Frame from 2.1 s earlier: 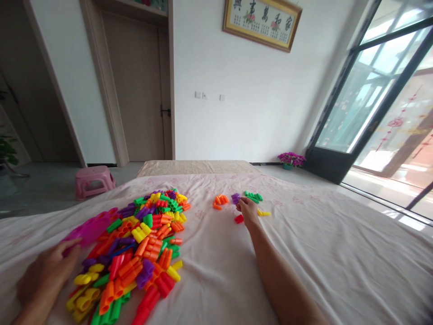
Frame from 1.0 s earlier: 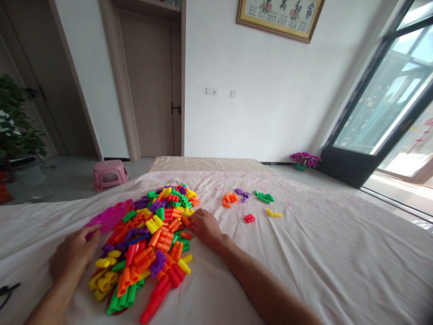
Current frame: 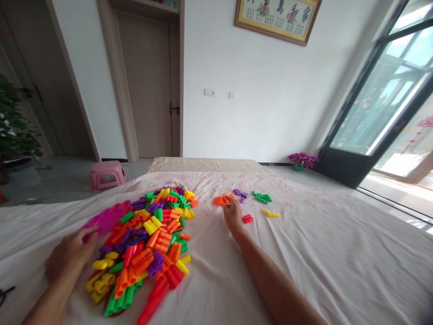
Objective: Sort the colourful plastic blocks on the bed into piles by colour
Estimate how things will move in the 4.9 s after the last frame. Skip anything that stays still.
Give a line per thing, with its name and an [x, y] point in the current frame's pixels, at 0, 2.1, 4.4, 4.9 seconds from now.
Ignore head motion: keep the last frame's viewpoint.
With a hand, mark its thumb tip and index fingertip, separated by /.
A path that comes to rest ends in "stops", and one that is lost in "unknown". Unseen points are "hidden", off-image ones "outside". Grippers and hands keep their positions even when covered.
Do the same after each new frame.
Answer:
yellow tube block: hidden [187, 215] [263, 216] hidden
right hand: [225, 207]/[223, 198] [205, 218]/[198, 213] [262, 214]/[261, 210] [247, 219]/[245, 216]

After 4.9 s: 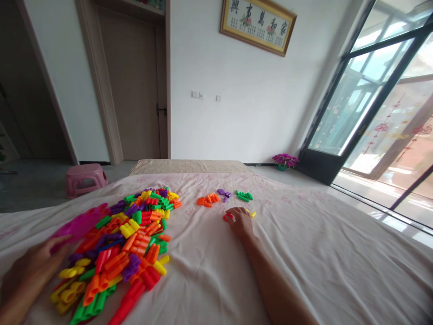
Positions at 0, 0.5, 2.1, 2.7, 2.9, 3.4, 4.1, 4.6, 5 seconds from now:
right hand: [228, 216]/[226, 214] [224, 219]/[220, 215] [199, 208]/[196, 205] [180, 208]/[178, 205] [180, 209]/[180, 207] [182, 209]/[180, 205] [184, 206]/[185, 209] [210, 195]/[210, 193] [183, 206]/[177, 201]

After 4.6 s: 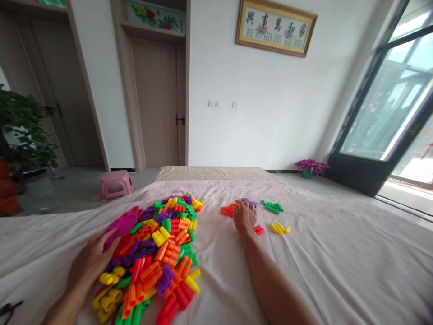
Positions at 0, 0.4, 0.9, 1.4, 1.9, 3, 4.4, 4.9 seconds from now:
small orange block: hidden [198, 210] [198, 210] [201, 211] [207, 212] [222, 198] stops
heap of mixed colourful blocks: [154, 253] [154, 253] [154, 253] [154, 253] [154, 253] [165, 250] [172, 239] [167, 239]
left hand: [115, 237]/[114, 231] [118, 236]/[119, 229] [121, 235]/[132, 226] [119, 234]/[128, 230] [121, 235]/[128, 231] [189, 301]/[183, 254] [167, 237]/[169, 217] [125, 232]/[131, 226]
right hand: [237, 205]/[235, 202] [209, 216]/[202, 210] [204, 220]/[196, 214] [208, 221]/[198, 215] [211, 216]/[205, 214] [213, 222]/[204, 221] [213, 217]/[208, 215] [206, 217]/[204, 212]

